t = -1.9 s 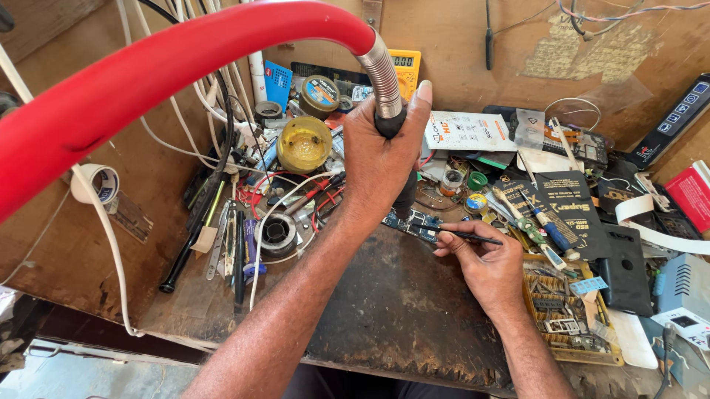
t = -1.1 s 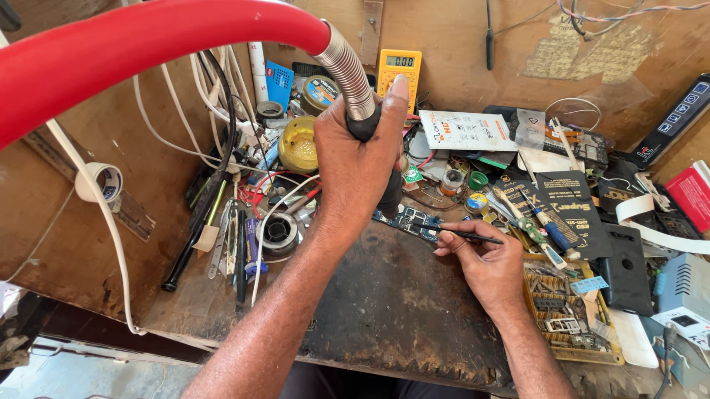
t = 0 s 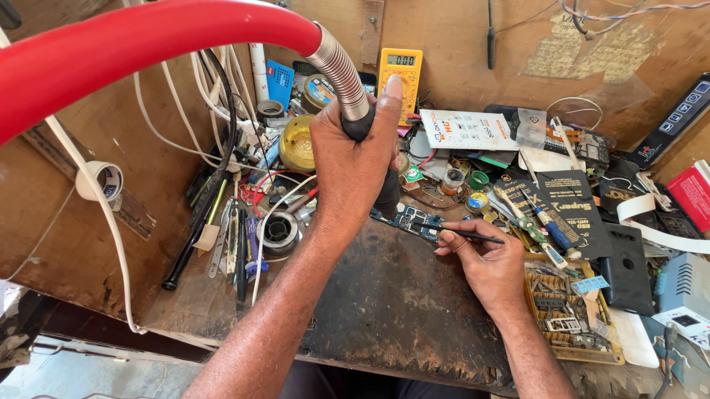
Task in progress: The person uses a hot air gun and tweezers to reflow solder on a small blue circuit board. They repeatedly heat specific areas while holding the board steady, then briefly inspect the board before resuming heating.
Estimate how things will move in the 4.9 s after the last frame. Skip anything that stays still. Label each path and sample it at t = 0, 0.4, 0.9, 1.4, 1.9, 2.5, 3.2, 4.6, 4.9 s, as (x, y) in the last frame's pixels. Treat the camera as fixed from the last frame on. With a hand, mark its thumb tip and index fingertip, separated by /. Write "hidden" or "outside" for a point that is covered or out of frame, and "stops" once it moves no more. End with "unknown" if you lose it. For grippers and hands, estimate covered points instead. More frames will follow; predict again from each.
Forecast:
black hot air gun with red hose: (359, 130) (347, 137) (343, 143) (342, 142) (339, 142) (339, 144) (338, 145) (343, 151) (353, 143)
left hand: (396, 89)/(390, 125) (383, 98)/(380, 132) (377, 106)/(368, 135) (375, 106)/(368, 137) (374, 107)/(365, 134) (372, 107)/(365, 138) (372, 108)/(366, 138) (379, 114)/(371, 142) (389, 104)/(382, 135)

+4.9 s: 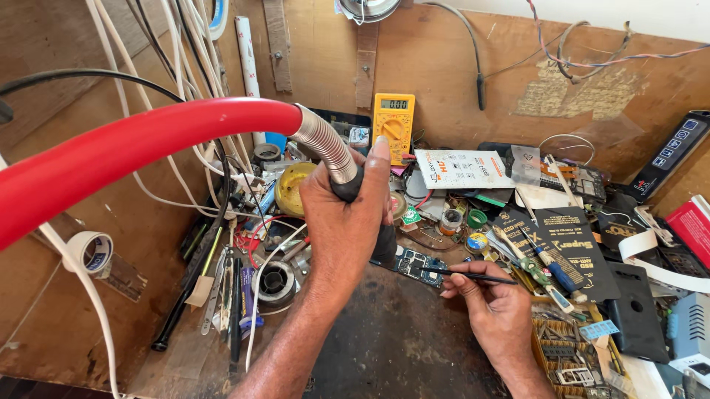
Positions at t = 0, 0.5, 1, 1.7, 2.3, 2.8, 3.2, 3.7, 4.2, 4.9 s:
black hot air gun with red hose: (348, 191) (368, 189) (377, 184) (379, 182) (375, 182) (373, 182) (372, 182) (372, 182) (373, 181) (335, 196)
black tweezers: (469, 275) (469, 258) (465, 264) (461, 264) (461, 263) (461, 263) (461, 263) (461, 262) stops
left hand: (383, 152)/(377, 182) (401, 150)/(395, 182) (411, 148)/(405, 186) (411, 146)/(406, 182) (409, 146)/(404, 181) (407, 146)/(401, 183) (406, 146)/(402, 182) (405, 147)/(398, 182) (406, 144)/(400, 179) (367, 153)/(363, 181)
right hand: (457, 278)/(454, 269) (458, 258)/(454, 256) (450, 264)/(451, 260) (447, 265)/(449, 260) (446, 266)/(446, 260) (445, 265)/(446, 260) (445, 265)/(446, 261) (445, 265)/(447, 260) (447, 263)/(451, 261) (450, 258)/(453, 257)

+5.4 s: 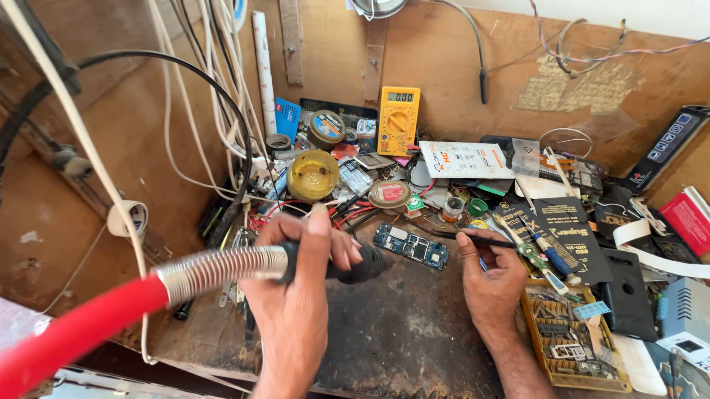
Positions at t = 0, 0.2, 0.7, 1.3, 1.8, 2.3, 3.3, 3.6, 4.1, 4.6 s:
black hot air gun with red hose: (322, 263) (320, 284) (348, 265) (372, 262) (404, 275) (388, 235) (356, 208) (354, 206) (354, 210) (349, 212)
black tweezers: (475, 239) (492, 258) (490, 276) (479, 280) stops
small blue circuit board: (412, 246) (412, 246) (412, 246) (412, 246) (412, 246) (412, 246) (418, 246) (418, 246) (418, 248) (427, 272)
left hand: (319, 216)/(320, 250) (315, 251)/(319, 278) (329, 260)/(341, 254) (324, 254)/(353, 247) (344, 274)/(392, 265) (329, 248)/(366, 211) (292, 218)/(341, 188) (288, 219)/(339, 190) (291, 222)/(341, 195) (281, 224)/(333, 194)
right hand: (462, 239)/(465, 233) (480, 256)/(486, 247) (483, 273)/(493, 269) (475, 278)/(483, 278) (409, 284)/(393, 290) (431, 260)/(424, 252) (424, 272)/(446, 245) (425, 272)/(443, 246) (431, 272)/(444, 243) (455, 241)/(456, 234)

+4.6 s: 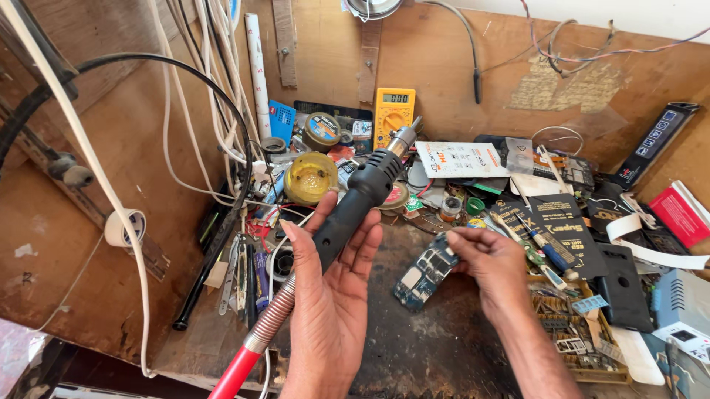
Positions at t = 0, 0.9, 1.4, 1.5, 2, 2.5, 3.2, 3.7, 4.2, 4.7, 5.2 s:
black hot air gun with red hose: (351, 214) (353, 217) (351, 216) (350, 216) (352, 217) (353, 219) (361, 224) (365, 237) (376, 273) (375, 263) (317, 233)
small blue circuit board: (427, 272) (417, 275) (417, 275) (416, 275) (417, 276) (415, 283) (417, 256) (424, 249) stops
left hand: (283, 228)/(333, 196) (286, 231)/(337, 201) (287, 229)/(337, 201) (287, 229)/(337, 202) (289, 231)/(338, 202) (290, 232)/(339, 205) (304, 232)/(349, 207) (325, 237)/(359, 221) (358, 271)/(371, 253) (415, 286)/(387, 220) (351, 206)/(346, 210)
right hand: (453, 240)/(453, 233) (436, 241)/(435, 232) (437, 241)/(437, 231) (437, 241)/(437, 230) (437, 241)/(437, 231) (444, 279)/(416, 243) (423, 274)/(432, 245) (456, 254)/(472, 241) (390, 293)/(395, 254) (404, 269)/(398, 223) (491, 284)/(507, 276)

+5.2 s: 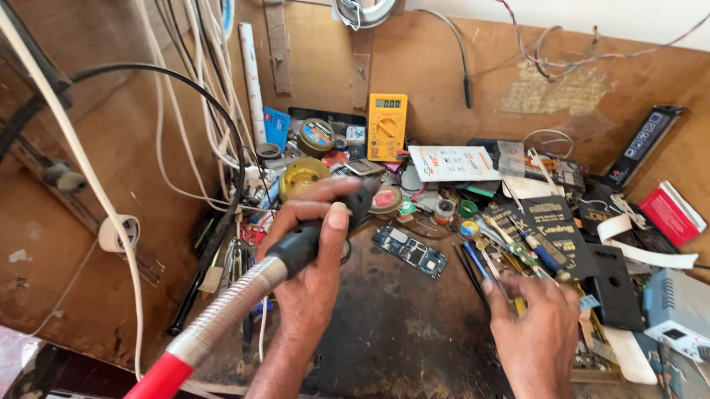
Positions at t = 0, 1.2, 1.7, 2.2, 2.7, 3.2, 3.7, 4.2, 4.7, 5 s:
black hot air gun with red hose: (311, 236) (332, 226) (327, 235) (332, 259) (340, 242) (349, 234) (358, 224) (357, 222) (368, 228) (370, 230)
black tweezers: (475, 283) (510, 268) (535, 277) (489, 298) (463, 274) stops
blue-handled small brush: (544, 255) (544, 255) (544, 255) (544, 255) (542, 253) (539, 245) (482, 272) (467, 291) (457, 286) (453, 284)
left hand: (343, 210)/(338, 214) (368, 188)/(360, 223) (361, 196)/(356, 233) (367, 222)/(365, 249) (365, 239)/(345, 199) (363, 231)/(349, 201) (360, 222)/(360, 197) (336, 215)/(367, 206) (357, 219)/(376, 208) (365, 221)/(377, 213)
right hand: (486, 285)/(502, 277) (515, 268)/(524, 265) (521, 283)/(523, 273) (483, 305)/(492, 296) (538, 258)/(554, 253) (549, 253)/(559, 258) (493, 287)/(494, 275) (461, 288)/(468, 281) (450, 289)/(455, 273) (447, 287)/(450, 271)

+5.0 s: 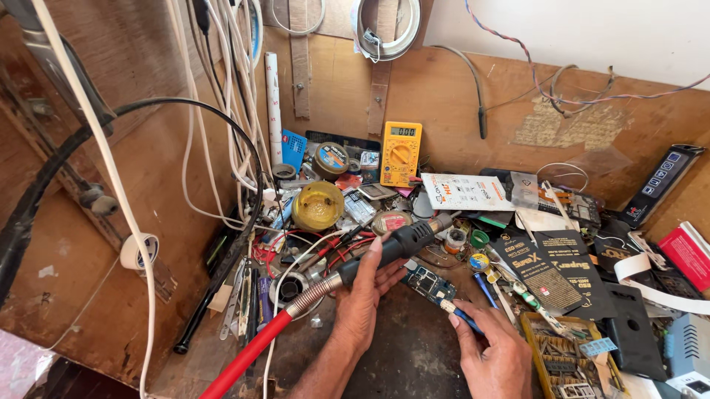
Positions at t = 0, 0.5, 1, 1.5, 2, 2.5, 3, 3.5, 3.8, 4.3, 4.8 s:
blue-handled small brush: (463, 317) (463, 320) (461, 323) (464, 326) (465, 335) (467, 335) (464, 329) (466, 331) (468, 333) (466, 339) (465, 340)
left hand: (374, 246)/(387, 238) (379, 247)/(386, 240) (380, 247)/(385, 242) (391, 251)/(388, 239) (393, 251)/(395, 239) (397, 253)/(398, 242) stops
right hand: (456, 319)/(459, 302) (454, 324)/(459, 305) (457, 328)/(461, 309) (462, 331)/(463, 315) (461, 334)/(464, 316) (460, 330)/(466, 319) (467, 319)/(472, 338) (461, 321)/(471, 330) (459, 324)/(468, 323) (454, 332)/(465, 324) (453, 334)/(462, 323)

